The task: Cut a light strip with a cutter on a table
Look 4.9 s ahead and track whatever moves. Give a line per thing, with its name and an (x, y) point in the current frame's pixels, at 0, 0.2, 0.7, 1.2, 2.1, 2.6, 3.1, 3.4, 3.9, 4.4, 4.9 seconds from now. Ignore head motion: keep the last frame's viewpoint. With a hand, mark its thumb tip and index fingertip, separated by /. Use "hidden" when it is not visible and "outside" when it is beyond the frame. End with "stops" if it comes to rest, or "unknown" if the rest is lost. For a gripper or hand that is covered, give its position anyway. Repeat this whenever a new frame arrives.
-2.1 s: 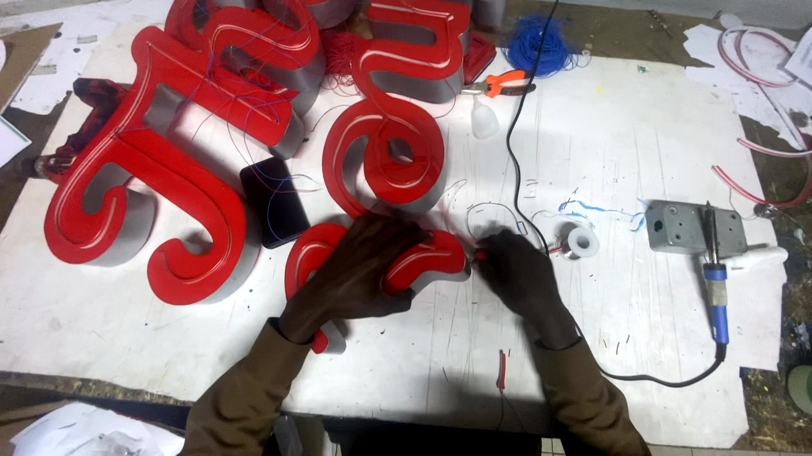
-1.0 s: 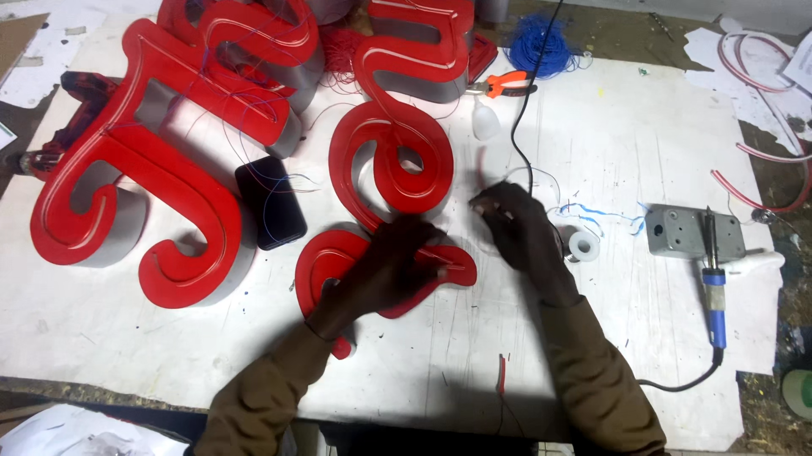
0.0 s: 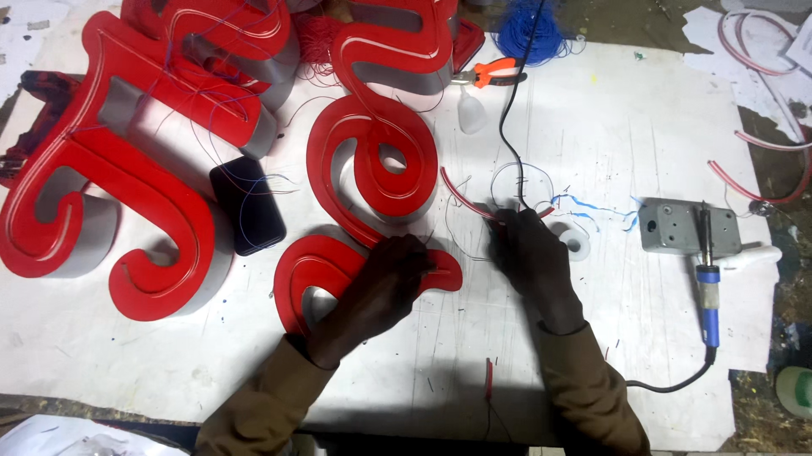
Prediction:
teal utility knife: (496, 223) (483, 230) (484, 245) (488, 260) (512, 281) (542, 277) (529, 288) (504, 293) (490, 293) (496, 299) (498, 297)
left hand: (423, 277)/(437, 275) (424, 274)/(436, 272) (436, 273)/(439, 267) (422, 264)/(428, 272) (428, 279)/(435, 276) (426, 285)/(431, 277) (412, 261)/(414, 256) (427, 260)/(418, 265) (435, 278)/(433, 272) (420, 280)/(424, 267) (428, 269)/(420, 247)
right hand: (495, 241)/(495, 219) (485, 247)/(480, 219) (465, 260)/(462, 218) (471, 274)/(466, 245) (509, 257)/(496, 242) (501, 273)/(482, 238) (482, 278)/(484, 259) (506, 294)/(469, 246) (487, 278)/(492, 246) (495, 269)/(491, 236) (488, 284)/(503, 248)

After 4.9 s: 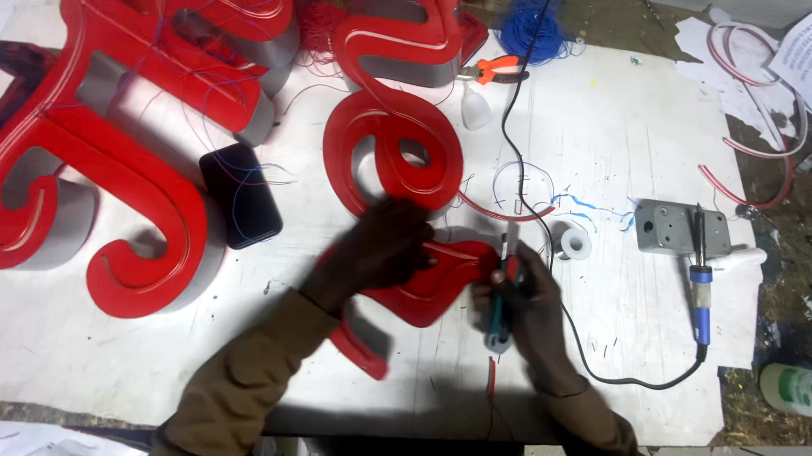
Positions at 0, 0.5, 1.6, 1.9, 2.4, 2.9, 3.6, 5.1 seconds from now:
red cursive sign letters with looped e: (390, 161) (418, 163) (377, 158) stops
teal utility knife: (504, 294) (548, 280) (514, 280) hidden hidden hidden (550, 261) (563, 270)
left hand: (434, 264)/(425, 241) (476, 262)/(469, 244) (427, 262)/(432, 252) (434, 255)/(436, 254) (437, 254)/(438, 252) stops
right hand: (494, 280)/(508, 244) (543, 260)/(552, 233) (488, 282)/(476, 264) (501, 281)/(485, 272) (502, 281)/(484, 274) (503, 276)/(477, 261) (508, 274)/(483, 252) (489, 272)/(494, 271)

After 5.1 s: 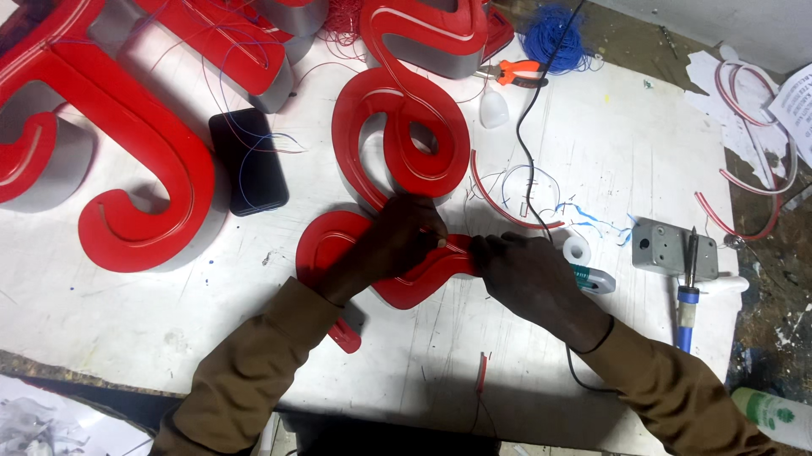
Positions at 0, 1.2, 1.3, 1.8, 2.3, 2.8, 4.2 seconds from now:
teal utility knife: (565, 274) (578, 268) (578, 268) (580, 271) (582, 272) (582, 275) (574, 276)
right hand: (491, 268)/(496, 267) (506, 272)/(503, 268) (509, 270)/(503, 267) (513, 275)/(505, 270) (517, 274)/(508, 269) (514, 275)/(500, 265) (488, 257)/(492, 264)

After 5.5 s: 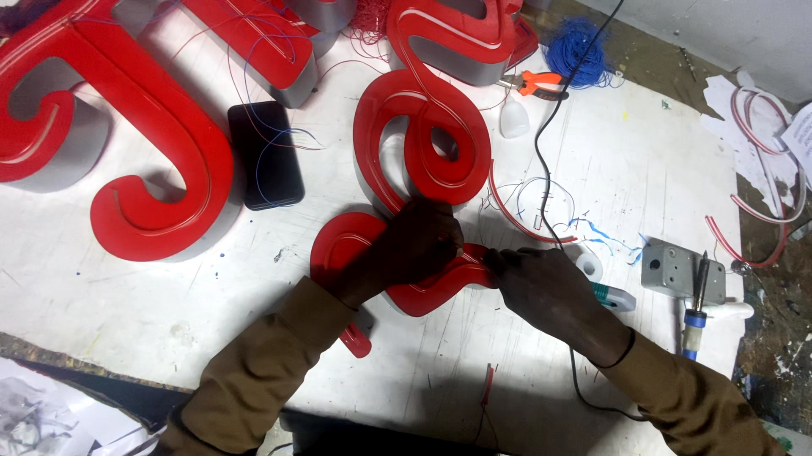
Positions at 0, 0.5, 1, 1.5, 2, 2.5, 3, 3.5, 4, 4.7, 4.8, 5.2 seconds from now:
teal utility knife: (595, 291) (597, 293) (599, 293) (599, 297) (594, 309) (587, 306) (594, 301) (599, 302) (599, 300) (595, 308) stops
left hand: (461, 250)/(463, 250) (459, 248)/(460, 252) (460, 247)/(460, 252) (462, 246)/(459, 253) (469, 254)/(461, 254) (471, 253)/(460, 263) (477, 251)/(463, 259) (471, 245)/(459, 256) (469, 246)/(461, 258) (469, 248)/(463, 258) stops
right hand: (501, 276)/(508, 281) (514, 287)/(512, 283) (520, 289)/(514, 281) (517, 288)/(508, 278) (512, 279)/(501, 273) (516, 283)/(497, 276) (513, 278)/(501, 273) (516, 286)/(506, 279) (498, 285)/(503, 275) (514, 284)/(499, 274) stops

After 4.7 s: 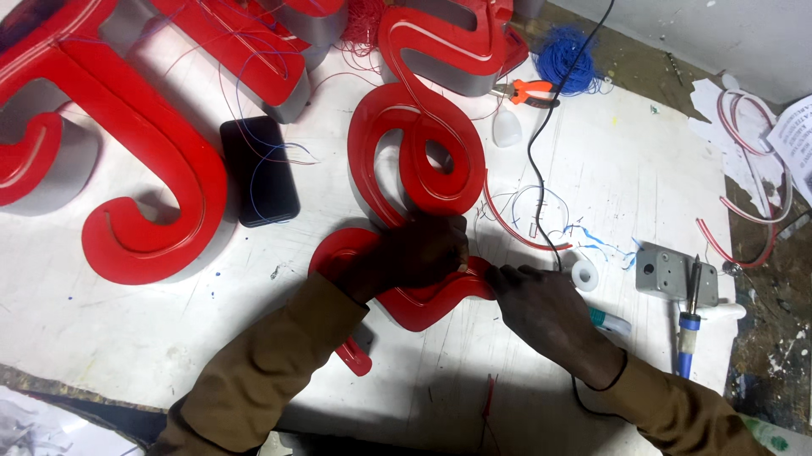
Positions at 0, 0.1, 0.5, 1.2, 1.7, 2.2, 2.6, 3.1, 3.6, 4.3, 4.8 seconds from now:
teal utility knife: (594, 317) (594, 317) (595, 317) (596, 316) (560, 302) (526, 288) (521, 313) (532, 312) (527, 292) (509, 269) (505, 262)
left hand: (468, 260)/(461, 270) (468, 262)/(460, 271) (465, 264)/(461, 270) (463, 264)/(456, 270) (477, 265)/(468, 269) (485, 263)/(475, 269) (476, 260)/(461, 256) (469, 275)/(472, 272) (421, 299)/(465, 284) (416, 297)/(460, 286) (424, 300)/(462, 283)
right hand: (512, 294)/(497, 285) (511, 297)/(498, 285) (511, 293)/(501, 285) (520, 292)/(481, 267) (505, 282)/(499, 279) (499, 289)/(496, 279) (486, 305)/(499, 320) (493, 313)/(478, 282) (496, 290)/(500, 305) (482, 268)/(482, 264) (483, 269)/(481, 262)

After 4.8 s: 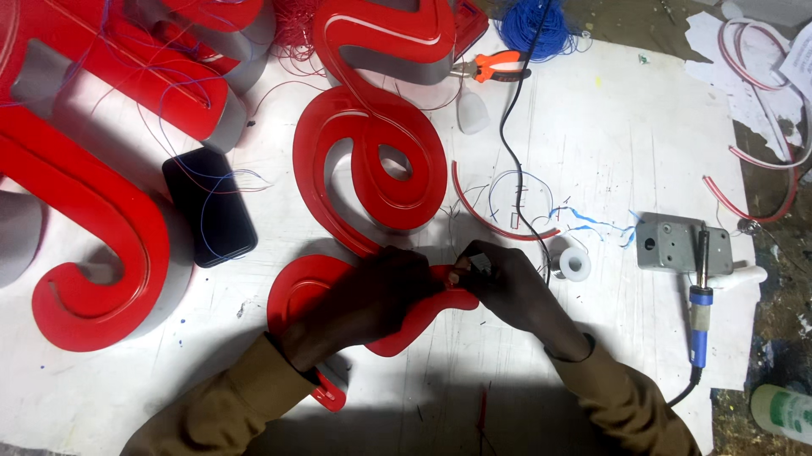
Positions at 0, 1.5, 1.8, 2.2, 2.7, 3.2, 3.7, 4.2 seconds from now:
red cursive sign letters with looped e: (365, 167) (356, 176) (353, 173) (355, 176) (366, 172) (429, 166) (423, 200) (451, 197)
teal utility knife: (482, 266) (496, 276) (503, 256) (512, 232) (525, 195) hidden hidden hidden
left hand: (404, 316)/(439, 294) (425, 350)/(427, 304) (412, 335)/(437, 290) (406, 330)/(429, 291) (386, 345)/(432, 327) (376, 318)/(422, 312) (391, 379)/(431, 358) (395, 384)/(439, 378)
right hand: (459, 278)/(458, 270) (449, 256)/(443, 235) (397, 152)/(421, 117) (376, 167)/(401, 117) (394, 153)/(430, 123) (469, 164)/(510, 134) (445, 197)/(492, 159) (492, 201)/(545, 162)

